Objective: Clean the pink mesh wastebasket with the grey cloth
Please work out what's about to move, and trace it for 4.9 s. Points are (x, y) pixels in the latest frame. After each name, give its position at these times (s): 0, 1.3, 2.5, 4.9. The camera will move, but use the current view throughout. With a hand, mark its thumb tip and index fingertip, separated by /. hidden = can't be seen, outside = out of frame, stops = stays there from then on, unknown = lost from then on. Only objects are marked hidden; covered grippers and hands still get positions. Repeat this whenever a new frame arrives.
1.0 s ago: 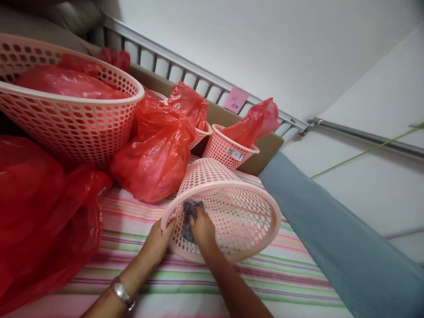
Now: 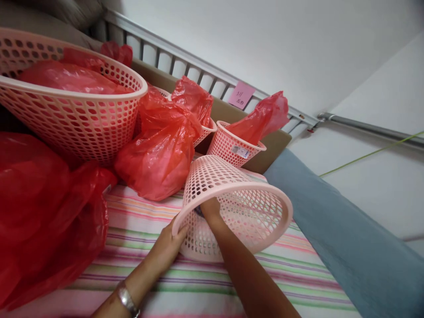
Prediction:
grey cloth: (198, 210) (195, 219) hidden hidden
left hand: (190, 224)/(190, 210) (185, 225)/(187, 208) (192, 231)/(193, 228) (185, 229)/(188, 233)
right hand: (201, 196)/(202, 192) (198, 204)/(201, 200) unknown

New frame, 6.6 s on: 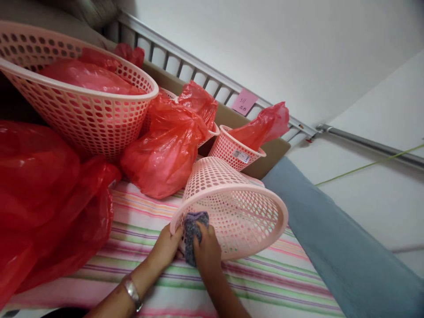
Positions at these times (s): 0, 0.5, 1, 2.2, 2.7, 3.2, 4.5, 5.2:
grey cloth: (193, 232) (192, 227) (192, 221) (195, 215) (192, 217) hidden (200, 203) (196, 212)

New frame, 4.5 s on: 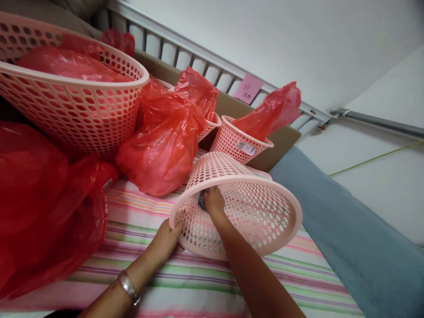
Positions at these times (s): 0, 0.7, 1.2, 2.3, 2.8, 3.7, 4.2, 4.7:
grey cloth: (202, 200) (198, 209) (200, 205) (197, 204) (189, 235) (195, 239) (194, 206) (196, 208)
left hand: (187, 220)/(189, 221) (188, 224)/(191, 227) (183, 217)/(189, 215) (181, 214)/(187, 211) (181, 216)/(186, 225) (191, 226)/(195, 225) (177, 215)/(183, 211) (182, 222)/(188, 216)
right hand: (207, 192)/(209, 187) (202, 203)/(204, 195) (204, 194)/(206, 188) (201, 190)/(203, 185) (193, 234)/(193, 224) (199, 238)/(199, 227) (199, 198)/(202, 190) (200, 196)/(203, 189)

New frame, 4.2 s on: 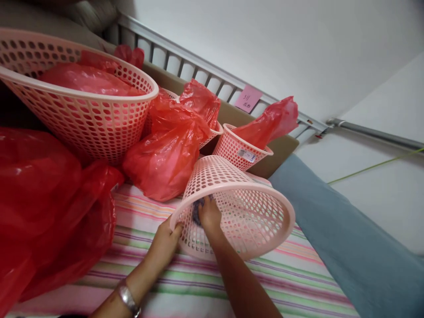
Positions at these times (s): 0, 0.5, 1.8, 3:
left hand: (183, 220)/(187, 216) (187, 227)/(192, 221) (183, 223)/(188, 223) (189, 228)/(194, 221)

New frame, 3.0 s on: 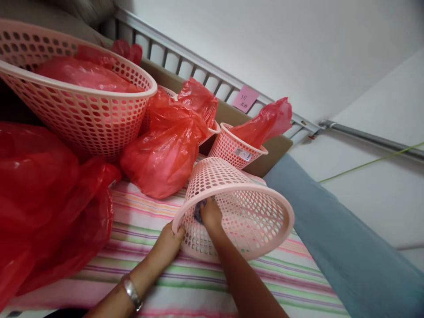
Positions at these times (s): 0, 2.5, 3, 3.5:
grey cloth: (199, 211) (191, 218) (194, 214) (197, 211)
left hand: (186, 224)/(191, 217) (183, 217)/(187, 215) (196, 236)/(197, 229) (189, 227)/(190, 217)
right hand: (202, 206)/(205, 200) (195, 218)/(196, 210) (199, 196)/(201, 192) (200, 192)/(203, 188)

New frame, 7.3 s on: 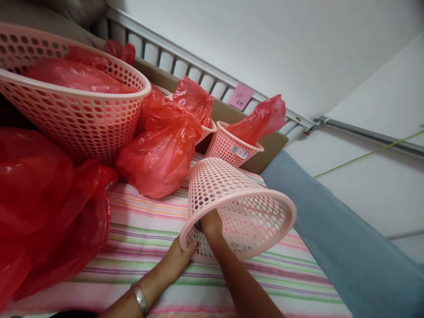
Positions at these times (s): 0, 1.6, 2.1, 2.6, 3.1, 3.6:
pink mesh wastebasket: (235, 210) (229, 211) (229, 206) (224, 205) (240, 217) (235, 212)
grey cloth: (198, 225) (192, 247) (192, 228) (193, 214) (200, 235) (202, 210)
left hand: (199, 238)/(200, 225) (189, 228)/(191, 219) (192, 230)/(192, 216) (180, 226)/(185, 219) (196, 240)/(199, 240) (193, 231)/(195, 225)
right hand: (202, 211)/(203, 204) (195, 241)/(195, 232) unknown

